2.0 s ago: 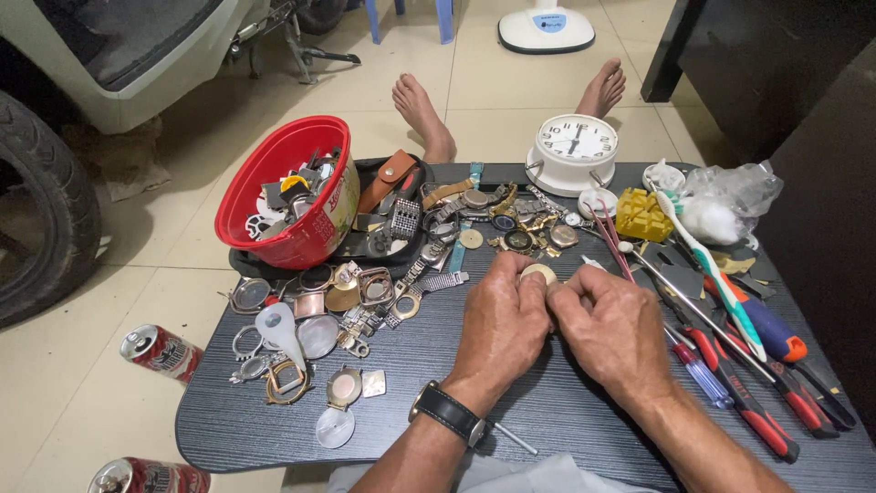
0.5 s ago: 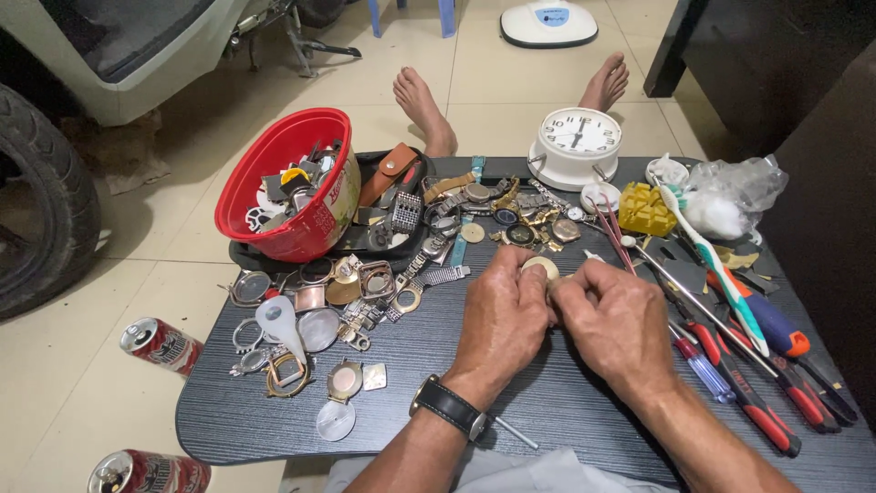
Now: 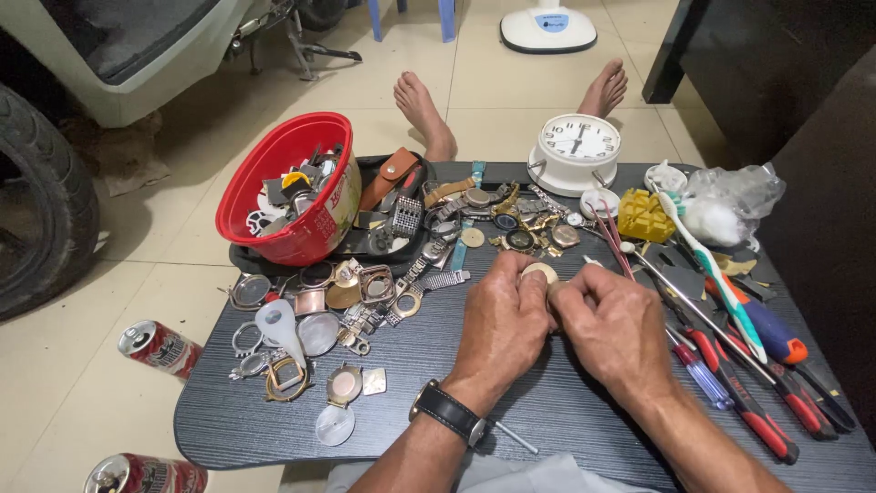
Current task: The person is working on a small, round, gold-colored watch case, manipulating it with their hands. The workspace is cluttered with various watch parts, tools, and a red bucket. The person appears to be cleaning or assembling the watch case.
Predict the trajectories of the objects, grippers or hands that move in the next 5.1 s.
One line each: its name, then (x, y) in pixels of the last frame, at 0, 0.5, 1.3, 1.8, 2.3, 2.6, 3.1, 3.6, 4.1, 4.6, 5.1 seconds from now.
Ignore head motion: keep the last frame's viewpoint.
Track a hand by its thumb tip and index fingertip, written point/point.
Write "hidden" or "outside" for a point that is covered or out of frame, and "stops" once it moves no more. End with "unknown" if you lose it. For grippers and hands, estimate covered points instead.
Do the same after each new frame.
left hand: (531, 274)/(543, 274) (536, 276)/(547, 273) (532, 276)/(541, 275) (530, 275)/(542, 271) (528, 273)/(541, 274) (526, 273)/(539, 272) (525, 272)/(535, 264) (534, 264)/(544, 268) (531, 270)/(534, 269) (526, 272)/(531, 260) (534, 278)/(528, 261)

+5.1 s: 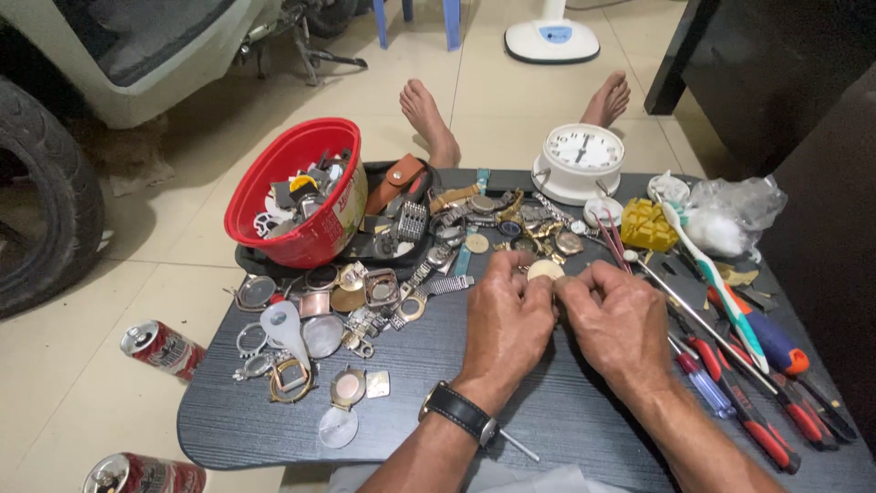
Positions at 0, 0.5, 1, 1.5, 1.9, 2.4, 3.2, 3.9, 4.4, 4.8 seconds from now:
left hand: (537, 280)/(531, 263) (535, 279)/(549, 270) stops

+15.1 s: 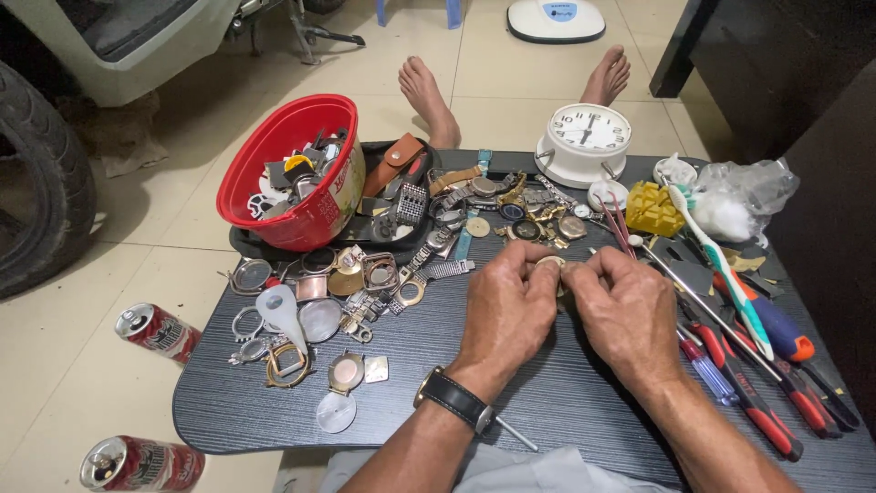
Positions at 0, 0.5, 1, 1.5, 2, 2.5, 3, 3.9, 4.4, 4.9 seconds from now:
left hand: (545, 269)/(553, 257) (543, 275)/(535, 248) (532, 259)/(539, 253) (528, 257)/(536, 247) (529, 260)/(538, 248) (527, 258)/(541, 248) (530, 261)/(539, 252) (532, 258)/(546, 258) stops

